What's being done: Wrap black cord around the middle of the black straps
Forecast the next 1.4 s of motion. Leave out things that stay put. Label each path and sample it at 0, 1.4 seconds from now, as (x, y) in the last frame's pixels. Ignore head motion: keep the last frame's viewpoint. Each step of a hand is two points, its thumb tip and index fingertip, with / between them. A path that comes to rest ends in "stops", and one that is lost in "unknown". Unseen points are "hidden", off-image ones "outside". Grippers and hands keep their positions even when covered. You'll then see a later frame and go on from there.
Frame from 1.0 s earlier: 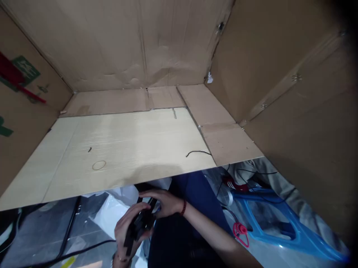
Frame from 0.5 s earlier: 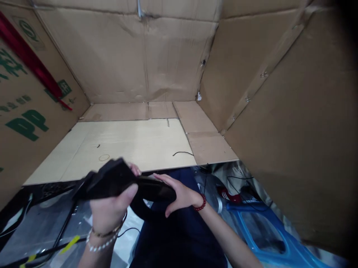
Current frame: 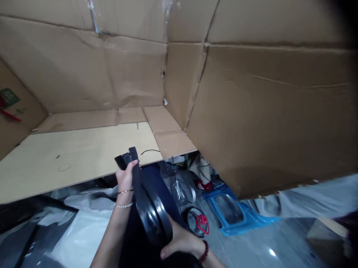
looped bundle of glossy black straps: (145, 203) (198, 214)
left hand: (138, 161)/(137, 163) (194, 212)/(191, 198)
right hand: (160, 267)/(152, 211) (215, 171)/(215, 173)

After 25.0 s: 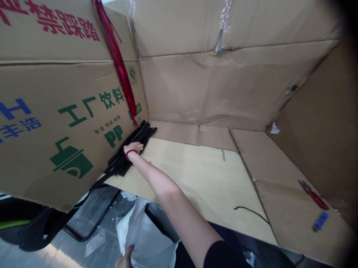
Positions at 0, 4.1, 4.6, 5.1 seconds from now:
small bunch of black straps: (161, 221) hidden hidden (154, 232)
white plastic bag: (144, 238) hidden (140, 249) (142, 249)

